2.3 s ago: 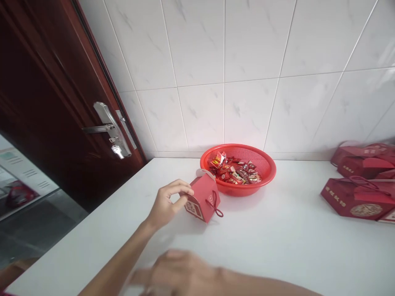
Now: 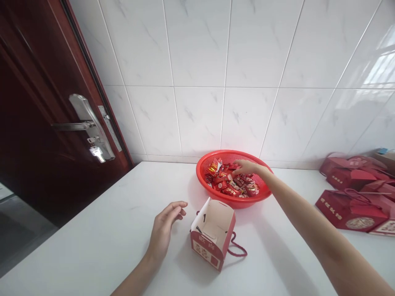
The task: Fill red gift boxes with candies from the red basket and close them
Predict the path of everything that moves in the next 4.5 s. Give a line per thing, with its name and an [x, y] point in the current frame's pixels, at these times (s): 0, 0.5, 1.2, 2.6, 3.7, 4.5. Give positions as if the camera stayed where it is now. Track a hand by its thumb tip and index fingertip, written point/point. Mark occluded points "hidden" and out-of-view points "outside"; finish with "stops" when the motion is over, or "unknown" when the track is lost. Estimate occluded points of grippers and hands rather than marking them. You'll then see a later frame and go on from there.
left hand: [180, 205]/[186, 208] [195, 213]/[197, 216] [198, 213]/[199, 216] [191, 204]/[195, 208] [194, 211]/[197, 213] [193, 201]/[193, 204]
right hand: [232, 173]/[231, 164] [232, 181]/[223, 168] [225, 168]/[219, 159] [208, 180]/[210, 178] unknown

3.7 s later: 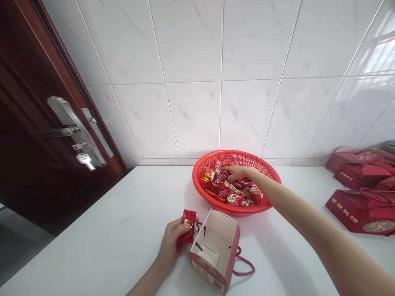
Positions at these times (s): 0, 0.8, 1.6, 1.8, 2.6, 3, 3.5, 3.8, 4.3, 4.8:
bunch of dark red wrapped candies: [187, 226] [189, 218] [188, 218] [189, 218] [190, 219] [191, 219] [192, 220] [192, 219] [192, 219] [190, 221]
red candy with round white emblem: hidden hidden hidden hidden hidden hidden hidden hidden [220, 178] [196, 207]
left hand: [193, 224]/[196, 224] [192, 212]/[192, 214] [189, 210]/[193, 215] [190, 210]/[193, 216] [192, 211]/[195, 216] [192, 212]/[195, 218] [193, 212]/[196, 216] [193, 213]/[196, 215] [193, 212]/[196, 216] [188, 209]/[196, 213]

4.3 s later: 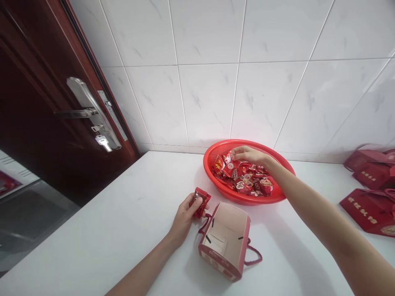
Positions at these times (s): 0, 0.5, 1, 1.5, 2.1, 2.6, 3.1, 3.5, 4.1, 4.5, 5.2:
red gift box with cord handles: [225, 241] [225, 241] [225, 241] [225, 241] [225, 241] [225, 241] [225, 241] [225, 241] [225, 241] [226, 252] [230, 253]
bunch of dark red wrapped candies: [201, 202] [199, 204] [197, 203] [196, 202] [197, 203] [197, 203] [196, 204] [196, 207] [187, 211] [195, 233] [207, 231]
red candy with round white emblem: [230, 166] [205, 192] [206, 195] [207, 194] [208, 195] [208, 194] [207, 195] [208, 198] [200, 202] [225, 239] [246, 286]
bright red candy with gold print: hidden hidden hidden hidden hidden hidden [237, 162] [228, 221] hidden hidden [221, 268]
left hand: [202, 196]/[204, 200] [197, 193]/[204, 197] [205, 199]/[205, 200] [206, 200]/[204, 197] [207, 201]/[204, 199] [205, 200]/[203, 199] [206, 200]/[203, 199] [207, 202]/[205, 200] [200, 205]/[196, 205] [209, 226]/[209, 224] [218, 226]/[216, 225]
right hand: [230, 161]/[234, 162] [205, 182]/[207, 182] [206, 176]/[206, 176] [235, 171]/[242, 167] [242, 174]/[240, 172] [239, 168]/[240, 168] [228, 157]/[228, 158] [221, 197]/[217, 201] [247, 226]/[239, 215] [245, 257]/[236, 228] [253, 260]/[257, 251]

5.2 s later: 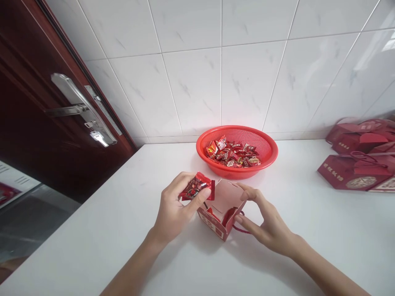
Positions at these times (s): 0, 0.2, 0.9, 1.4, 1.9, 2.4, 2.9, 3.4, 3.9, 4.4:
red gift box with cord handles: [221, 212] [220, 212] [222, 214] [219, 215] [217, 214] [217, 211] [217, 215] [213, 212] [211, 213] [209, 213]
bunch of dark red wrapped candies: [196, 187] [189, 183] [201, 196] [217, 211] [217, 211] [217, 211] hidden hidden hidden hidden
left hand: [207, 188]/[206, 188] [200, 184]/[200, 180] [210, 201]/[215, 194] [213, 203]/[215, 185] [204, 208]/[215, 195] [205, 202]/[211, 187] [210, 210]/[220, 200] [191, 193]/[204, 188] [192, 189]/[205, 186] [197, 188]/[208, 187]
right hand: [238, 212]/[240, 205] [237, 213]/[239, 206] [236, 219]/[236, 208] [237, 219]/[233, 210] [238, 221]/[235, 213] [238, 218]/[230, 197] [232, 220]/[221, 190] [227, 221]/[216, 192] [226, 225]/[215, 193] [226, 228]/[215, 195]

